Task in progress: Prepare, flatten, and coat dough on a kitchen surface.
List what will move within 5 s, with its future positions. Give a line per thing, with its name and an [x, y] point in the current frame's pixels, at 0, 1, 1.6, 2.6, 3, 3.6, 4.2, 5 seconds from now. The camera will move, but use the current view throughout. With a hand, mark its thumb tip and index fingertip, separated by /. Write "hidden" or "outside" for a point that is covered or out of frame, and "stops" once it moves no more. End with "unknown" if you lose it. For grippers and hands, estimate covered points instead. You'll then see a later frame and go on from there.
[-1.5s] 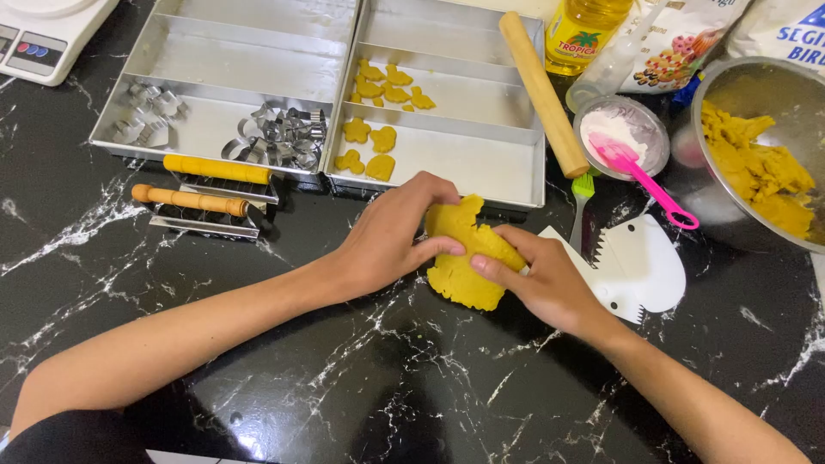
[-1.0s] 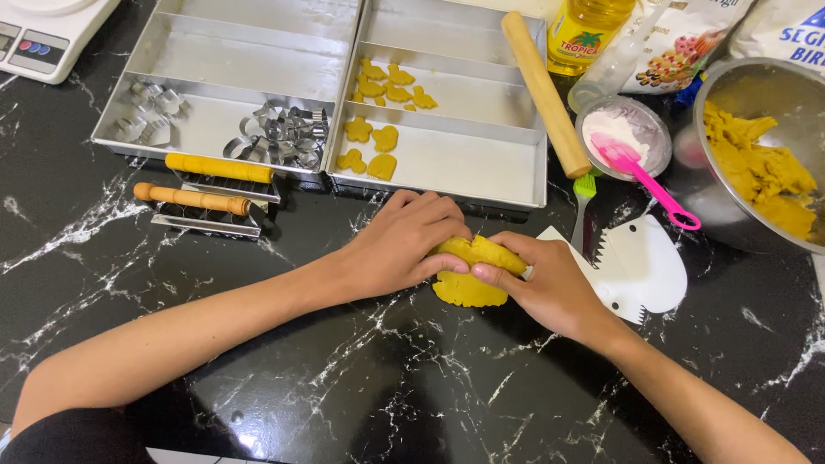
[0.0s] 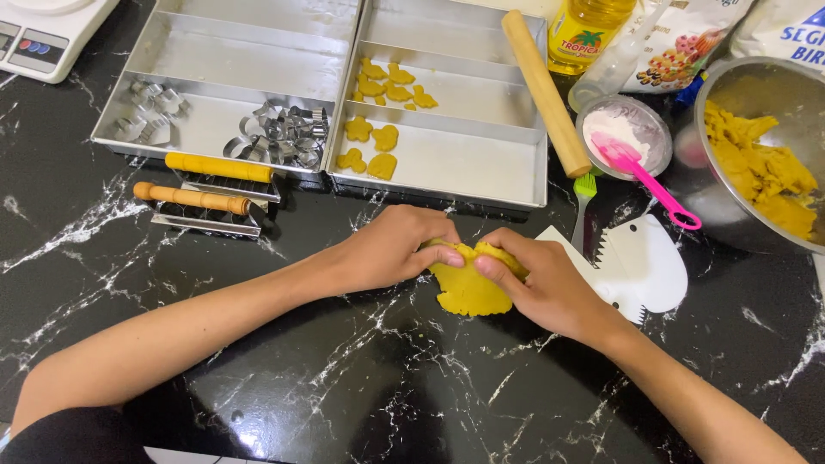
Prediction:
flat piece of yellow dough: [473, 277] [473, 283] [462, 277] [463, 276] [466, 278] [472, 279] [446, 267] [446, 267]
green silicone pastry brush: [581, 209] [581, 209] [581, 209] [581, 209] [586, 206] [573, 207] [558, 184] [462, 142]
left hand: [461, 260]/[454, 248] [460, 243]/[450, 239] [448, 245]/[439, 238] [468, 286]/[492, 253] [467, 296]/[500, 252] [466, 296]/[496, 245] [452, 273]/[469, 239] [396, 205]/[393, 175]
right hand: [478, 264]/[482, 257] [487, 247]/[484, 265] [480, 281]/[473, 249] [574, 248]/[571, 241] [575, 231]/[595, 230] [585, 231]/[594, 232] [582, 182]/[569, 174] [479, 124]/[480, 127]

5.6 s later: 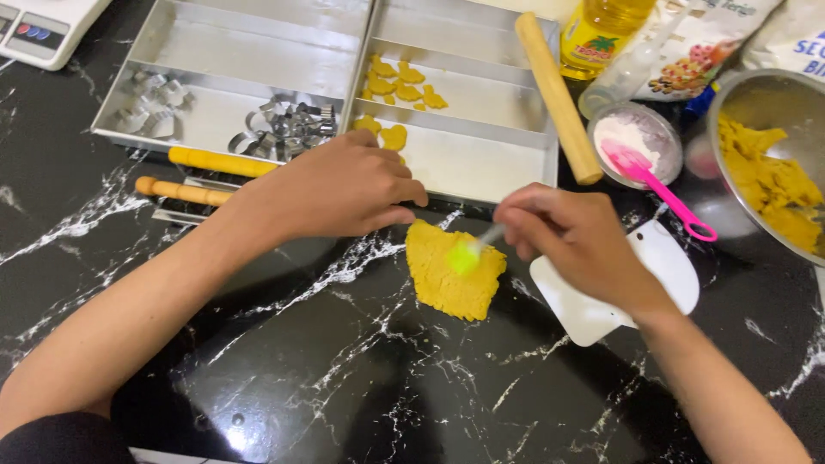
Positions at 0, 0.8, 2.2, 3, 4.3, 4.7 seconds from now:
green silicone pastry brush: [487, 238] [499, 266] [495, 277] [491, 225] [548, 168] [461, 256]
left hand: [411, 228]/[414, 202] [414, 233]/[415, 215] [415, 239]/[415, 217] [404, 233]/[409, 209] [399, 220]/[401, 189] [395, 221]/[401, 187]
right hand: [511, 220]/[502, 224] [503, 234]/[497, 231] [498, 246]/[492, 252] [511, 231]/[493, 234] [572, 159]/[567, 154] [492, 238]/[481, 235]

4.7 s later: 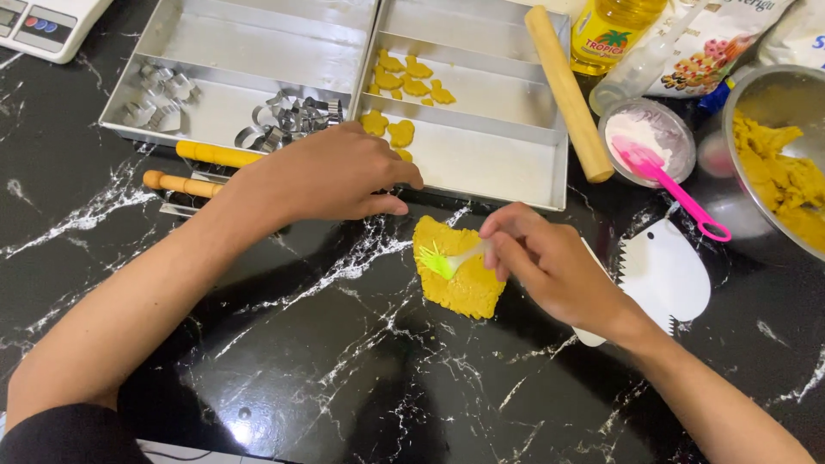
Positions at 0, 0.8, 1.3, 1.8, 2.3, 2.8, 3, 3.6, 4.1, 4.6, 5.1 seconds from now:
green silicone pastry brush: [469, 254] [466, 227] [482, 274] [500, 260] [521, 259] [523, 248] [527, 220] [555, 182] [545, 196] [501, 249] [519, 256]
left hand: [403, 219]/[408, 185] [406, 226]/[415, 197] [406, 233]/[418, 202] [423, 276]/[459, 228] [433, 307]/[484, 235] [436, 306]/[481, 238] [435, 307]/[481, 238] [436, 288]/[475, 222] [429, 273]/[460, 212] [423, 272]/[448, 225] [424, 270]/[446, 228]
right hand: [500, 236]/[489, 233] [495, 230]/[482, 223] [513, 233]/[500, 241] [527, 235]/[512, 243] [534, 243]/[519, 249] [547, 213]/[534, 225] [559, 198]/[541, 208] [580, 165]/[567, 160] [587, 171]/[567, 176] [516, 238]/[503, 240] [536, 232]/[524, 244]

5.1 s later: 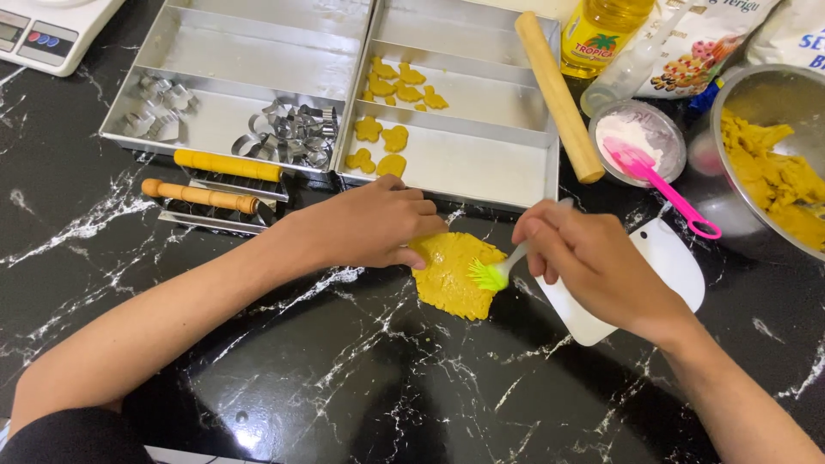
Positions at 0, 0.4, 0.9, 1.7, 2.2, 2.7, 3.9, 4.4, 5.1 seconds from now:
green silicone pastry brush: [513, 258] [473, 256] [463, 276] [524, 256] [503, 265] [481, 242] [510, 241] [516, 251] [520, 239]
left hand: [420, 274]/[441, 232] [417, 271]/[440, 233] [416, 271]/[439, 231] [419, 272]/[440, 233] [417, 273]/[442, 234] [414, 271]/[430, 232] [441, 269]/[450, 242] [443, 272]/[448, 241] [459, 266]/[461, 224]
right hand: [529, 234]/[518, 246] [494, 242]/[482, 243] [489, 258]/[474, 267] [535, 232]/[528, 246] [530, 229]/[516, 249] [522, 216]/[507, 223] [544, 210]/[529, 225] stops

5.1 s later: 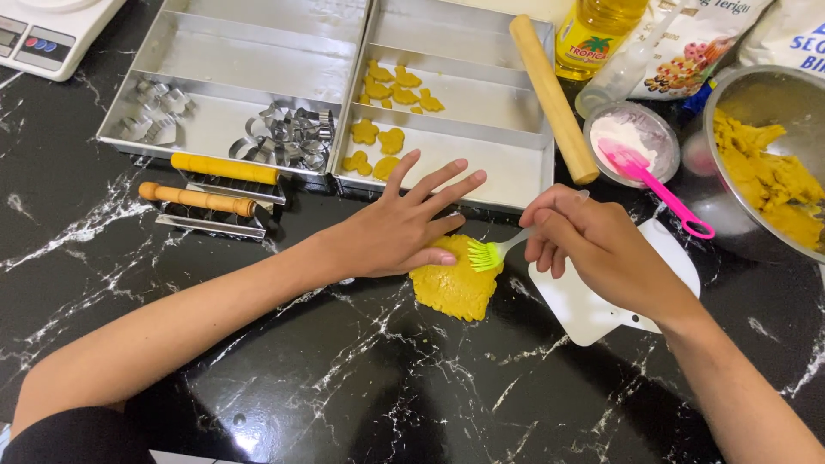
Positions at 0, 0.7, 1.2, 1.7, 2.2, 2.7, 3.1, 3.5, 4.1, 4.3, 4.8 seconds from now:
green silicone pastry brush: [516, 238] [514, 240] [509, 236] [507, 255] [622, 321] [604, 313] stops
plain wooden rolling pin: [553, 99] [553, 99] [553, 99] [553, 99] [553, 99] [553, 99] [568, 110] [520, 124] [468, 268] [459, 267] [452, 277]
left hand: [456, 266]/[458, 225] [445, 246]/[443, 242] [443, 250]/[442, 244] [443, 260]/[440, 249] [444, 259]/[448, 232] [446, 244]/[452, 225] [443, 235]/[448, 214] [427, 175]/[441, 127] [442, 220]/[439, 151] [447, 224]/[451, 153] [435, 245]/[436, 178]
right hand: [541, 215]/[527, 230] [531, 221]/[520, 232] [533, 217]/[521, 227] [523, 238]/[511, 251] [554, 262]/[592, 281] [567, 194]/[585, 154] [588, 173]/[612, 121] [625, 185]/[620, 155] [529, 273]/[522, 222] [496, 219]/[517, 165] [504, 247]/[504, 188]

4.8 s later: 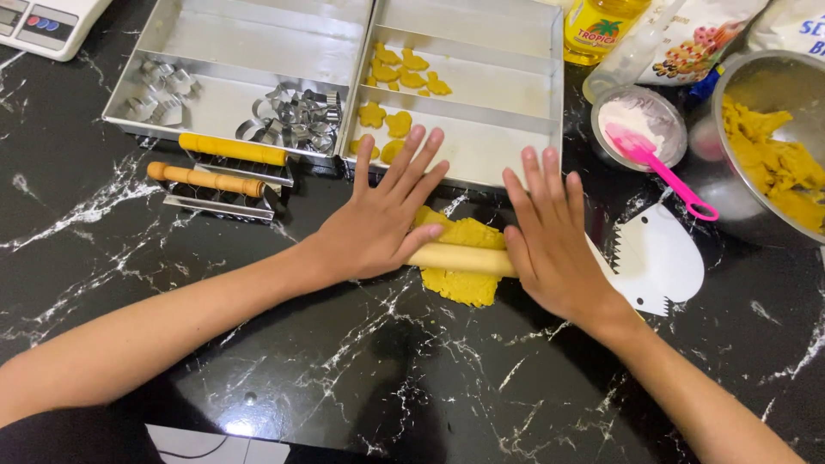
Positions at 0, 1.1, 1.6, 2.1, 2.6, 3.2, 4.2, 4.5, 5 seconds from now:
plain wooden rolling pin: [459, 259] [461, 260] [461, 235] [460, 218] [460, 193] [466, 218] [443, 267] [464, 218] [466, 202]
left hand: [441, 227]/[442, 159] [432, 238]/[426, 170] [440, 209]/[430, 130] [447, 180]/[446, 102] [459, 150]/[455, 67] [447, 194]/[450, 122] [424, 294]/[432, 220] [449, 193]/[459, 119] [454, 169]/[455, 95]
right hand: [510, 229]/[512, 169] [509, 254]/[511, 194] [509, 226]/[511, 165] [507, 185]/[514, 133] [518, 140]/[532, 88] [515, 194]/[513, 136] [492, 321]/[506, 247] [509, 200]/[530, 136] [515, 168]/[533, 107]

